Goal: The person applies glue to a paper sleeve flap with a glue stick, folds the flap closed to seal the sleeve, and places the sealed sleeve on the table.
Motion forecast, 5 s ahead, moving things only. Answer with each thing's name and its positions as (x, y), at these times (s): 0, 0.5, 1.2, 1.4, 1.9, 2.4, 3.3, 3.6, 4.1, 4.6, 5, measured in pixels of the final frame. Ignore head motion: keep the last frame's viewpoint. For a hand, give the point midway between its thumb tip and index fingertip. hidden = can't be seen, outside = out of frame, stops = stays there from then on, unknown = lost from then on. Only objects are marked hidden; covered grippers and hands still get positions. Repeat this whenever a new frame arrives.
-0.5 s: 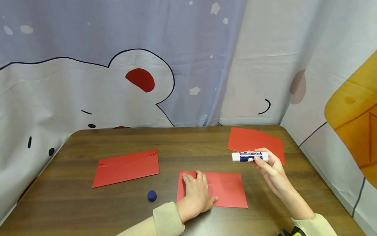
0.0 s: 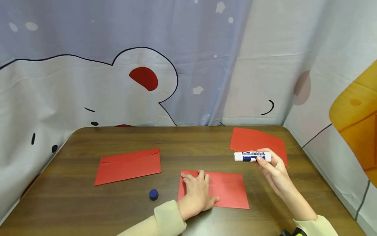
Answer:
left hand: (210, 186) (211, 186) (221, 187) (221, 189) (223, 190) (227, 189) (205, 191) (205, 191) (202, 193) (198, 188) (194, 183)

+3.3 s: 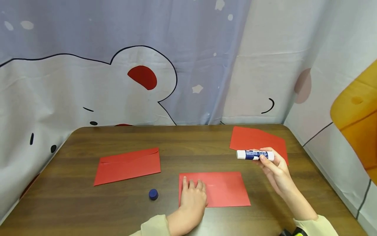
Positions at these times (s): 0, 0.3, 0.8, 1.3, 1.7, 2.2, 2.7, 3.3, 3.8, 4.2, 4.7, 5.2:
red paper envelope: (213, 189) (213, 189) (213, 189) (213, 189) (213, 190) (211, 187) (207, 181) (198, 173) (171, 159) (148, 157) (135, 164) (135, 165)
left hand: (205, 191) (204, 191) (201, 192) (198, 188) (193, 183) (191, 183) (188, 172) (178, 159) (150, 144) (124, 145) (113, 156) unknown

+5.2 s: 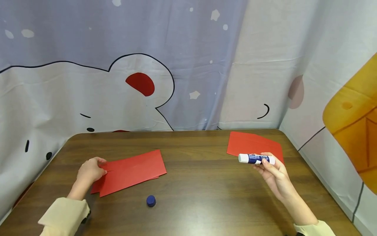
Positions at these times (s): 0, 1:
white and blue glue stick: (256, 159) (257, 150)
right hand: (260, 158) (262, 149)

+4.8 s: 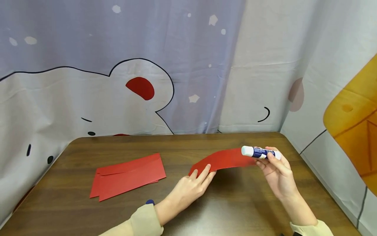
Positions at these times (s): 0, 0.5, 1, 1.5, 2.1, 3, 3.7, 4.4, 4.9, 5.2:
white and blue glue stick: (260, 153) (263, 152) (259, 153) (258, 153) (253, 154) (234, 158) (221, 175) (217, 179) (212, 178) (209, 178)
red paper envelope: (224, 160) (208, 145) (207, 182) (209, 192) (207, 189) (209, 192) stops
left hand: (208, 173) (200, 166) (196, 184) (200, 200) (209, 207) (203, 210) (206, 211) stops
right hand: (266, 151) (269, 151) (265, 152) (264, 151) (258, 153) (237, 156) (219, 172) (214, 176) (208, 176) (205, 176)

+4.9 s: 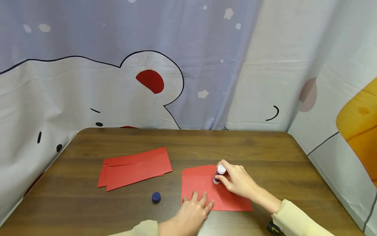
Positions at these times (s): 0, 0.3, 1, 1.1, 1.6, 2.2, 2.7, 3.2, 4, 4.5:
white and blue glue stick: (219, 174) (216, 175) (199, 174) (197, 174) (188, 174) (198, 174) (220, 175) (236, 174) (242, 176) (222, 176)
right hand: (215, 172) (213, 172) (195, 173) (193, 173) (186, 173) (196, 171) (216, 172) (233, 172) (239, 174) (219, 174)

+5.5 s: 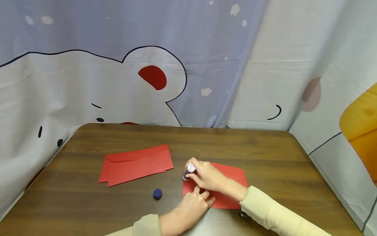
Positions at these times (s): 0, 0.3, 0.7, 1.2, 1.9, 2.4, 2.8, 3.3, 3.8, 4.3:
white and blue glue stick: (188, 172) (191, 172) (206, 164) (212, 175) (212, 177) (222, 172) (224, 173) (244, 172) (251, 171) (251, 166)
right hand: (186, 171) (189, 170) (202, 164) (210, 172) (210, 175) (220, 168) (222, 170) (241, 169) (249, 167) (251, 164)

